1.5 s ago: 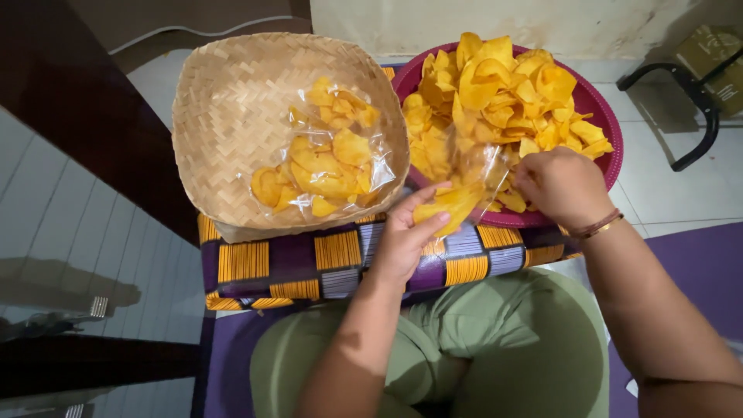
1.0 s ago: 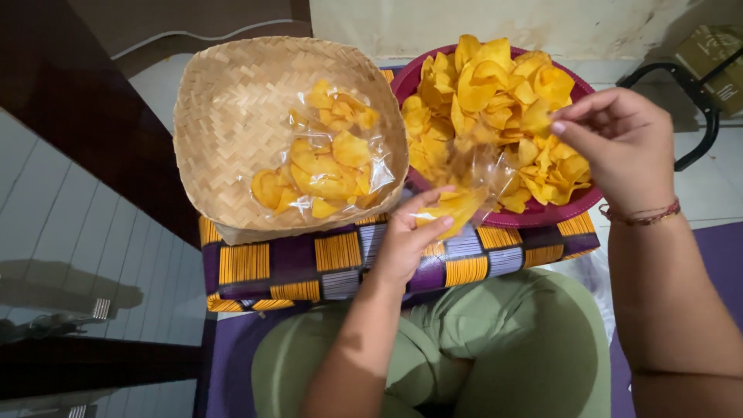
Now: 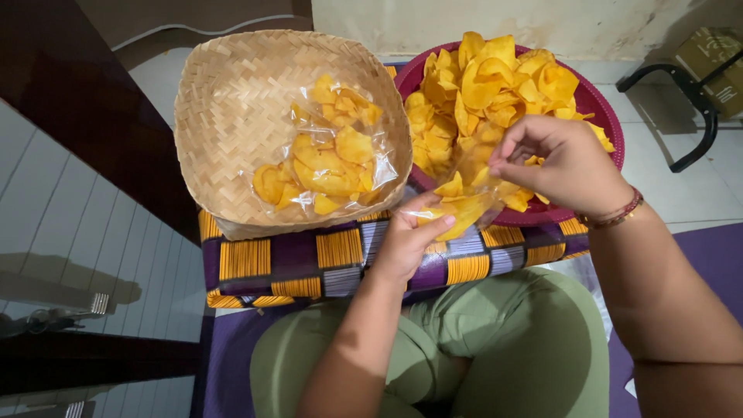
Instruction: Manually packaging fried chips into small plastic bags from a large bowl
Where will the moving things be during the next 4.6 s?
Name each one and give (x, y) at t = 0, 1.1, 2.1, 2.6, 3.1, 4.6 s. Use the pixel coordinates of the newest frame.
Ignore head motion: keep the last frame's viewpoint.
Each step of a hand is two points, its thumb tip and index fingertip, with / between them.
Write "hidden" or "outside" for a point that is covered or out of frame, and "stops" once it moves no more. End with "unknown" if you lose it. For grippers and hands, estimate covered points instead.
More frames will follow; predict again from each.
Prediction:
yellow fried chip: hidden hidden (537, 130) (500, 163) (487, 169) hidden
right hand: (497, 173)/(504, 161) (492, 187)/(498, 177) (562, 129)/(564, 121) (525, 160)/(518, 158) (512, 167)/(509, 167) (522, 184)/(518, 182)

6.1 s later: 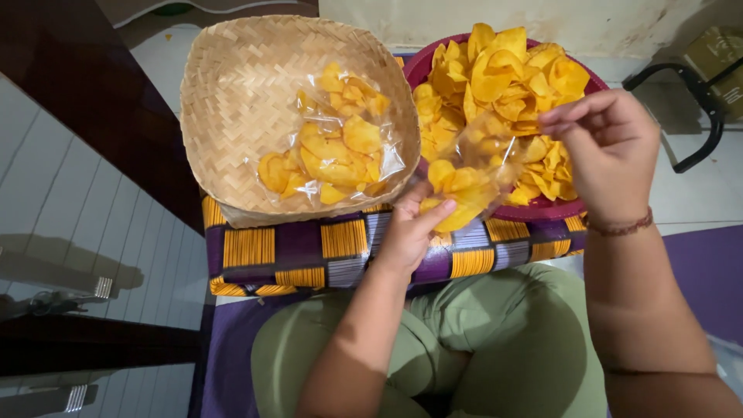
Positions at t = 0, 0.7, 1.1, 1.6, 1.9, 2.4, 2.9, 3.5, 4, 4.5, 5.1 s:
clear plastic bag of chips: (470, 180) (466, 182) (471, 182) (468, 195) (466, 199) (459, 199) (464, 190) (458, 190) (457, 190) (458, 189) (460, 196)
yellow fried chip: hidden hidden (546, 130) (469, 168) (460, 179) (454, 181) hidden hidden hidden hidden hidden
yellow fried chip: hidden hidden hidden hidden hidden hidden hidden hidden hidden (550, 111) (477, 132)
left hand: (449, 204)/(451, 190) (439, 204)/(443, 191) (447, 207)/(451, 182) (452, 212)/(455, 188) (453, 215)/(456, 190) (452, 216)/(451, 197) (449, 214)/(450, 192) (441, 212)/(433, 176) (442, 212)/(437, 179) (444, 213)/(443, 186) (447, 217)/(449, 183)
right hand: (563, 123)/(572, 119) (496, 186)/(497, 177) (562, 130)/(573, 121) (486, 172)/(486, 166) (483, 178)/(491, 168) (464, 174)/(483, 165) (512, 186)/(510, 174) (505, 197)/(506, 189) (516, 183)/(514, 173) (559, 119)/(574, 108) (491, 143)/(495, 135)

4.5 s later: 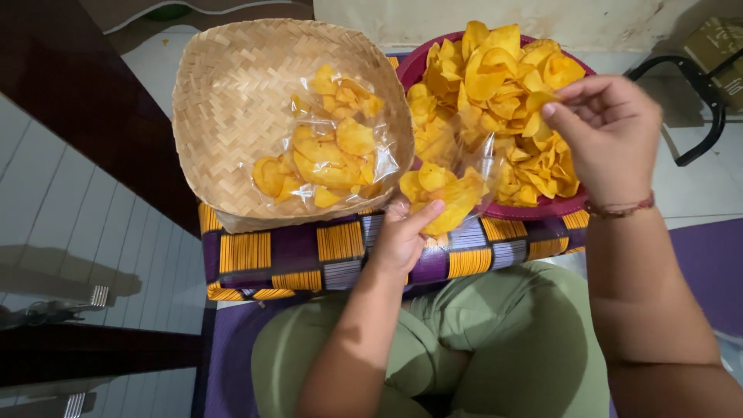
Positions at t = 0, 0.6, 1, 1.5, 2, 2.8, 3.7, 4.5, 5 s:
yellow fried chip: (541, 102) (467, 126) (451, 148) hidden hidden hidden hidden hidden hidden
yellow fried chip: hidden hidden hidden hidden hidden hidden (542, 106) (448, 150) hidden
right hand: (551, 110)/(565, 98) (482, 136)/(486, 128) (465, 153)/(467, 145) (510, 120)/(505, 104) (488, 179)/(494, 164) (494, 187)/(502, 183) (537, 115)/(545, 97) (472, 157)/(461, 153) (511, 171)/(488, 158)

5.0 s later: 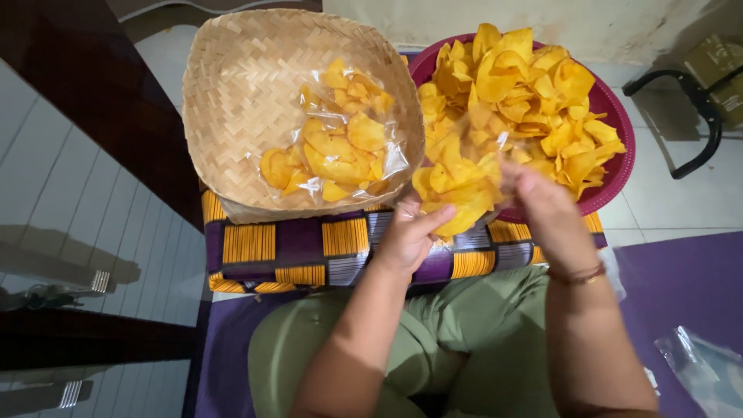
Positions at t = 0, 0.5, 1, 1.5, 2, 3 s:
clear plastic bag of chips: (463, 183) (501, 199) (491, 227) (499, 241) (501, 264) (517, 193)
left hand: (449, 214)/(449, 179) (456, 232)/(471, 194) (469, 209)/(488, 198) (461, 209)/(476, 192) (451, 219)/(468, 211) (472, 207)/(462, 207)
right hand: (523, 176)/(498, 163) (558, 193)/(540, 182) (531, 216)/(514, 205) (549, 216)/(535, 196) (550, 229)/(540, 218) (535, 223)/(546, 227)

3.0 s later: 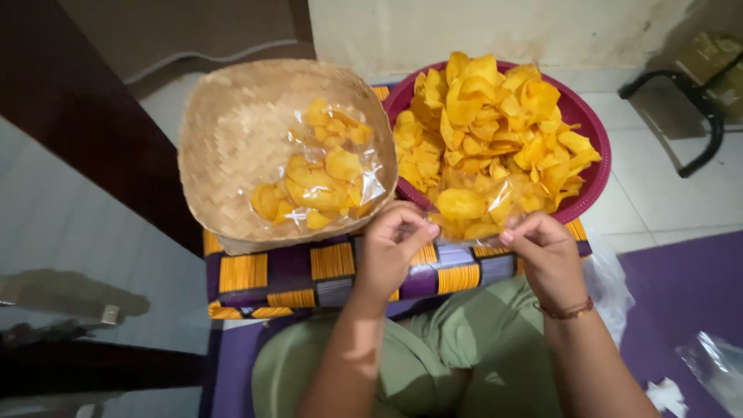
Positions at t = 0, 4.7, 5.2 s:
clear plastic bag of chips: (478, 211) (336, 152) (336, 152)

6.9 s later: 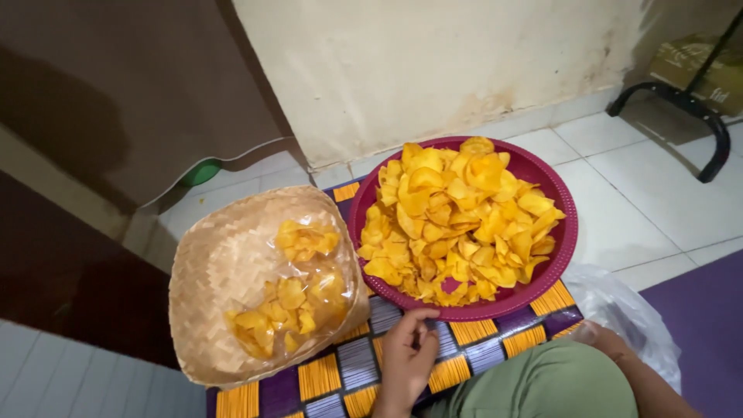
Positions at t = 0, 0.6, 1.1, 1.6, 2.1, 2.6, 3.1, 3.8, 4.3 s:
empty clear plastic bag: hidden hidden hidden hidden hidden hidden hidden (599, 302) (486, 357)
left hand: (434, 338)/(441, 317) (434, 333)/(440, 313) (435, 332)/(441, 311) (434, 333)/(440, 316) (433, 333)/(438, 313) (429, 326)/(433, 310) (432, 327)/(432, 312) (429, 338)/(433, 320) (440, 387)/(439, 320)
right hand: (566, 337)/(571, 335) (571, 333)/(589, 318) (589, 331)/(587, 335) (585, 329)/(598, 322) (596, 313)/(594, 315) (578, 337)/(576, 342) (599, 334)/(594, 339) (677, 289)/(671, 306) (554, 316)/(564, 330)

